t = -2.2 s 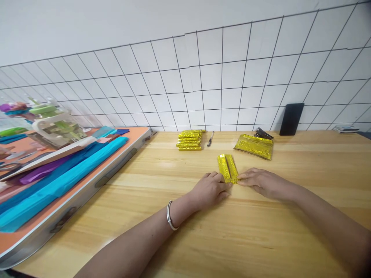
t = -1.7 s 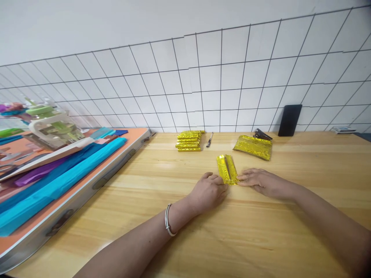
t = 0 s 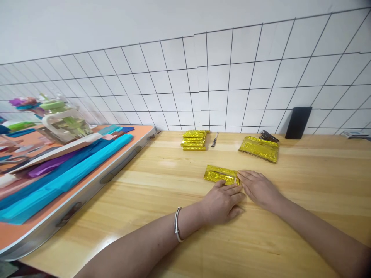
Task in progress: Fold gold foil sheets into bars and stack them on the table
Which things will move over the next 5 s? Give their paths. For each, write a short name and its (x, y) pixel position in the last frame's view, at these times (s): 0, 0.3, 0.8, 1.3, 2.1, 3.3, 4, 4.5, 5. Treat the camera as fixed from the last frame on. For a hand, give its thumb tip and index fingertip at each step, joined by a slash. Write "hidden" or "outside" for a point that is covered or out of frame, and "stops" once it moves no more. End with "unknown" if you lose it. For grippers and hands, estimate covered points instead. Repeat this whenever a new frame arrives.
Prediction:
folded gold foil sheet: (222, 175) (222, 175) (221, 175) (230, 182) (245, 190) (230, 175) stops
left hand: (242, 212)/(246, 198) (241, 207)/(244, 191) (233, 196)/(238, 187) (225, 185)/(220, 182) (234, 195)/(237, 193) (225, 188)/(228, 187) (227, 190)/(228, 190) (227, 191)/(229, 194) (228, 192)/(228, 194)
right hand: (244, 186)/(237, 176) (244, 186)/(237, 175) (243, 191)/(236, 179) (247, 182)/(241, 173) (246, 180)/(241, 170) (245, 189)/(239, 187) (240, 195)/(235, 193) stops

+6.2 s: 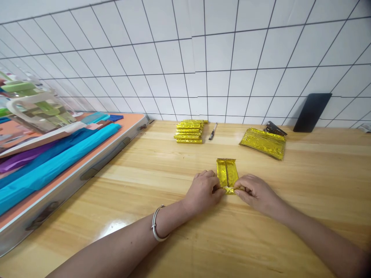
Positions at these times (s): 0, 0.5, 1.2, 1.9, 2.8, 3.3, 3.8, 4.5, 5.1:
left hand: (223, 190)/(217, 192) (222, 191)/(219, 186) (225, 194)/(229, 194) (226, 209)/(232, 200) (228, 211)/(238, 197) (226, 216)/(229, 207) (220, 209)/(227, 204) (213, 196)/(221, 199) (217, 200)/(222, 201)
right hand: (238, 191)/(238, 193) (237, 192)/(241, 196) (239, 191)/(244, 195) (242, 190)/(247, 194) (240, 187)/(247, 190) (236, 204)/(231, 193) (237, 206)/(231, 195) (237, 204)/(227, 193) (246, 214)/(237, 195)

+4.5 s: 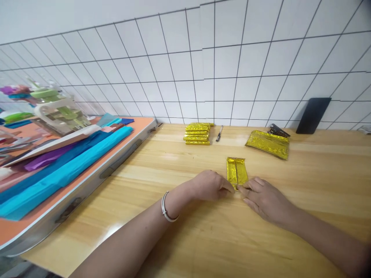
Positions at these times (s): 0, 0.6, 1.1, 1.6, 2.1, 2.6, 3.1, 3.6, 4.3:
folded gold foil sheet: (237, 173) (236, 176) (237, 173) (238, 175) (238, 173) (239, 173) (240, 175) (237, 173) (244, 177)
left hand: (225, 192)/(232, 195) (229, 195)/(233, 197) (234, 195)/(237, 190) (241, 206)/(237, 201) (240, 206)/(237, 202) (241, 205)/(240, 200) (234, 195)/(234, 195) (236, 196)/(237, 196) (244, 198)/(250, 194)
right hand: (246, 200)/(236, 190) (256, 208)/(246, 191) (256, 207)/(245, 192) (258, 205)/(247, 191) (259, 205)/(248, 191) (261, 204)/(248, 192) (260, 201)/(249, 192) (258, 198)/(250, 188) (260, 195)/(253, 196)

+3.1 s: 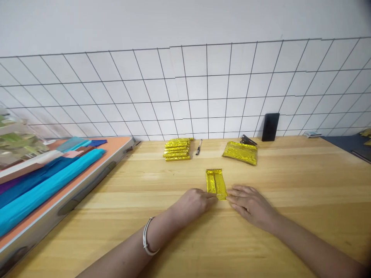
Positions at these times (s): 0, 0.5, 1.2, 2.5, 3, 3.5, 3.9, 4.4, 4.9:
folded gold foil sheet: (216, 184) (214, 182) (220, 185) (221, 192) (217, 190) (225, 196) (226, 195) (225, 195) (224, 188)
left hand: (212, 204)/(212, 204) (214, 205)/(216, 204) (221, 205)/(226, 201) (224, 214)/(228, 213) (223, 210)/(228, 206) (202, 186)/(203, 187) (208, 196)/(213, 197) (209, 206)/(217, 200) (211, 199)/(214, 199)
right hand: (235, 205)/(226, 199) (234, 203)/(226, 195) (235, 200)/(230, 201) (242, 206)/(236, 211) (235, 206)/(230, 205) (246, 198)/(238, 198) (246, 196)/(239, 197) (243, 201)/(239, 197) (242, 194)/(238, 194)

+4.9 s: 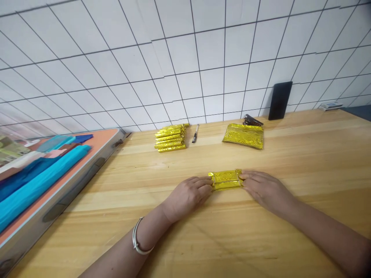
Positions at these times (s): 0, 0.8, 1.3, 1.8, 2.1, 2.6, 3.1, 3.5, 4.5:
left hand: (211, 195)/(214, 194) (210, 188)/(212, 193) (211, 184)/(213, 190) (210, 186)/(209, 189) (210, 185)/(209, 187) (210, 191)/(220, 192) (215, 194)/(220, 190) (214, 193)/(220, 188) (211, 191)/(216, 191)

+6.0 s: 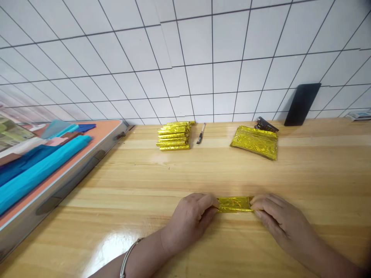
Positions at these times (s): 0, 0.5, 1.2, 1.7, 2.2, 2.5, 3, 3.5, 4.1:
left hand: (214, 208)/(217, 209) (215, 208)/(217, 205) (213, 201)/(217, 203) (214, 201)/(218, 205) (215, 201)/(212, 204) (213, 203)/(212, 207) (214, 203)/(214, 191) (217, 208)/(221, 200) (214, 205)/(215, 205)
right hand: (259, 212)/(253, 213) (257, 204)/(252, 206) (255, 202)/(252, 204) (255, 201)/(248, 199) (255, 202)/(254, 202) (256, 204)/(256, 207) (263, 214)/(253, 209) (262, 215)/(253, 211) (263, 214)/(258, 212)

